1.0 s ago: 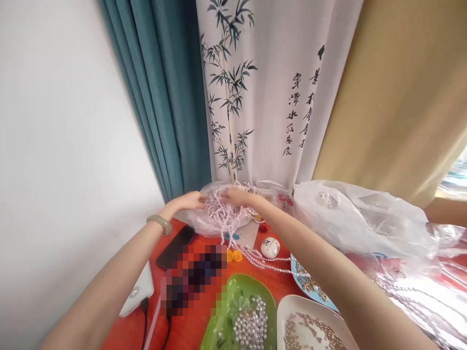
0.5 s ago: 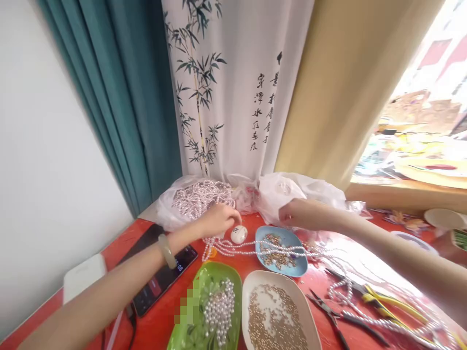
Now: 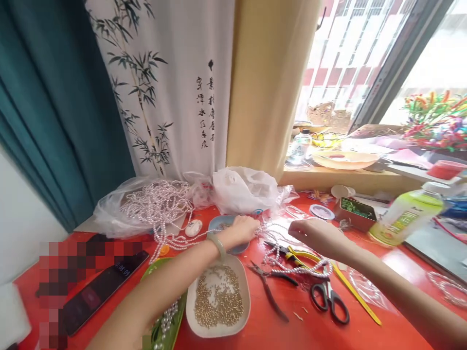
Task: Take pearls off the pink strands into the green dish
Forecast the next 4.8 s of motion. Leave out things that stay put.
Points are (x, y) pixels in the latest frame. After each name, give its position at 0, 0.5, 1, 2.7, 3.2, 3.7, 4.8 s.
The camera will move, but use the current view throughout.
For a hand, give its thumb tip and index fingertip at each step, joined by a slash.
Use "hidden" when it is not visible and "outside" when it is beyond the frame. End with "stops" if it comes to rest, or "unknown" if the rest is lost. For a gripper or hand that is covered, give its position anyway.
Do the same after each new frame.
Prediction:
pink pearl strands: (271, 243) (252, 195) (191, 177) (233, 214) (241, 215) (239, 209) (199, 204)
left hand: (257, 233)/(257, 232) (245, 188)/(248, 185) (138, 141)/(147, 142) (133, 202)/(139, 201) (204, 220)/(208, 219) (202, 203)/(203, 203) (203, 202)/(205, 197)

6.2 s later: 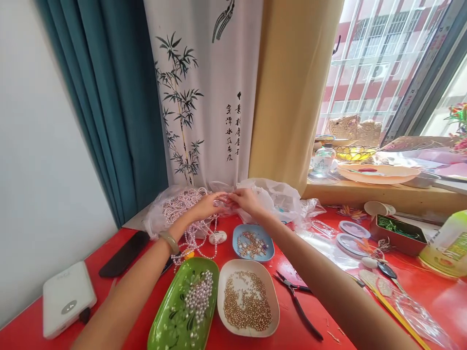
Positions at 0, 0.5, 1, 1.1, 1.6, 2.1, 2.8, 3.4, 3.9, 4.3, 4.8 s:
pink pearl strands: (208, 219) (214, 230) (213, 235) (213, 237) (212, 239) (213, 240) (208, 235) (215, 229) stops
yellow-handled pliers: (325, 272) (325, 272) (325, 272) (325, 273) (326, 268) (282, 233) (254, 231) (258, 237) stops
left hand: (225, 208)/(228, 197) (228, 220)/(231, 223) (226, 219)/(227, 220) (227, 220)/(226, 219) (225, 219)/(226, 219) (231, 216)/(234, 218) (237, 212)/(239, 221) (246, 227)/(244, 239) stops
right hand: (228, 195)/(229, 201) (241, 213)/(241, 219) (334, 264)/(334, 269) (330, 282)/(334, 280) (329, 277)/(333, 279) (281, 237)/(275, 246) (245, 238)/(257, 248) (250, 242)/(252, 245) (251, 241)/(255, 248) (256, 246)/(255, 242) (248, 238)/(257, 245)

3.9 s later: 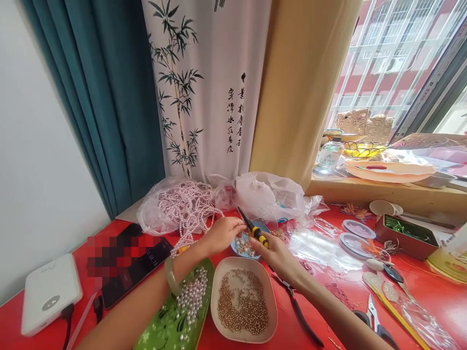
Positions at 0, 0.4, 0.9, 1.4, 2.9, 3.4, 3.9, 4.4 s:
pink pearl strands: (213, 226) (215, 222) (213, 223) (213, 222) (225, 234) (221, 231) (222, 231) (218, 228)
yellow-handled pliers: (258, 234) (259, 230) (258, 232) (258, 228) (265, 227) (345, 266) (340, 273) (340, 273)
left hand: (246, 226)/(245, 236) (248, 221)/(246, 232) (247, 225)/(245, 233) (247, 220)/(246, 230) (249, 213)/(245, 224) (240, 206)/(234, 216) (239, 205)/(234, 214) (231, 201)/(228, 210)
right hand: (250, 239)/(253, 246) (255, 243)/(254, 239) (246, 235)/(255, 243) (260, 246)/(259, 241) (267, 247)/(260, 236) (351, 280)/(352, 281) (270, 246)/(272, 247) (268, 238)/(268, 247)

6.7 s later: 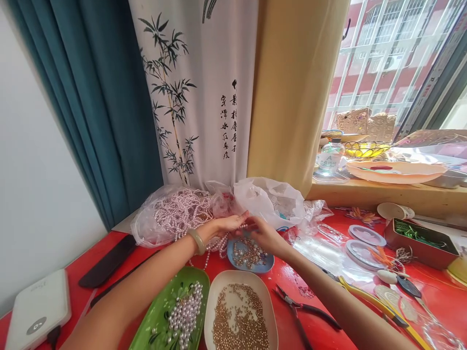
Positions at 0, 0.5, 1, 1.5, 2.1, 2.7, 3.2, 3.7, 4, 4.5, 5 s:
pink pearl strands: (223, 241) (202, 244) (181, 239) (195, 264) (195, 271) (195, 271) (190, 271) (192, 254) (192, 253) (195, 261) (200, 270)
left hand: (254, 213)/(249, 232) (210, 218)/(201, 232) (170, 193)/(170, 213) (192, 260)/(185, 286) (180, 283)/(186, 275) (195, 281)/(203, 269) (182, 260)/(194, 249) (201, 274)/(203, 239) (201, 269)/(207, 267) (203, 271)/(209, 281) (201, 271)/(206, 286)
right hand: (255, 236)/(242, 224) (218, 256)/(206, 244) (180, 259)/(188, 263) (199, 280)/(208, 277) (200, 269)/(213, 268) (195, 254)/(201, 254) (199, 251)/(197, 247) (196, 251)/(197, 249) (191, 254)/(201, 264) (194, 249)/(208, 263) (199, 243)/(212, 255)

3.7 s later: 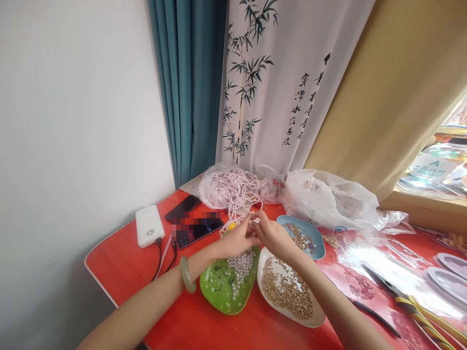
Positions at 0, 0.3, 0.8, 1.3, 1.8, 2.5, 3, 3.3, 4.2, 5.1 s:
pink pearl strands: (252, 224) (251, 223) (254, 230) (258, 238) (260, 240) (260, 239) (260, 237) (258, 237) (259, 235) (259, 245)
left hand: (262, 241)/(262, 215) (261, 237)/(262, 238) (262, 240)/(264, 249) (262, 239)/(263, 251) (262, 246)/(260, 249) (258, 247)/(247, 255) (253, 245)/(250, 243) (256, 243)/(253, 246) (249, 245)/(250, 238) (254, 246)/(250, 235)
right hand: (256, 222)/(255, 221) (253, 223)/(258, 233) (255, 220)/(263, 235) (259, 217)/(267, 230) (263, 215)/(271, 228) (269, 214)/(278, 228) (265, 219)/(276, 231) (263, 231)/(270, 239) (273, 235)/(268, 237) (257, 240)/(253, 242)

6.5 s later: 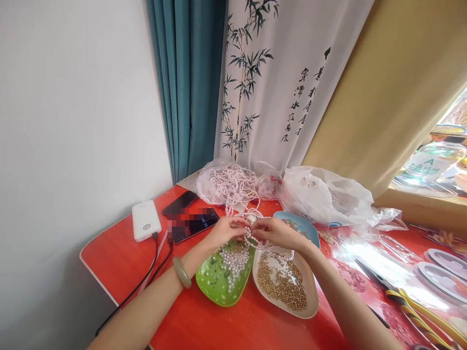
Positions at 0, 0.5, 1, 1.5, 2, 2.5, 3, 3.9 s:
pink pearl strands: (250, 238) (248, 235) (248, 232) (247, 230) (244, 232) (245, 231) (242, 232) (242, 239)
left hand: (252, 231)/(250, 226) (247, 228)/(245, 227) (243, 224)/(242, 224) (247, 224)/(241, 223) (242, 222)/(241, 227) (245, 228)/(246, 223) (239, 230)/(241, 234) (243, 237)/(241, 241)
right hand: (254, 232)/(252, 237) (255, 229)/(247, 228) (257, 228)/(254, 233) (251, 223)/(250, 214) (247, 229)/(241, 230) (249, 230)/(246, 238) (248, 232)/(242, 233) (246, 230)/(237, 229)

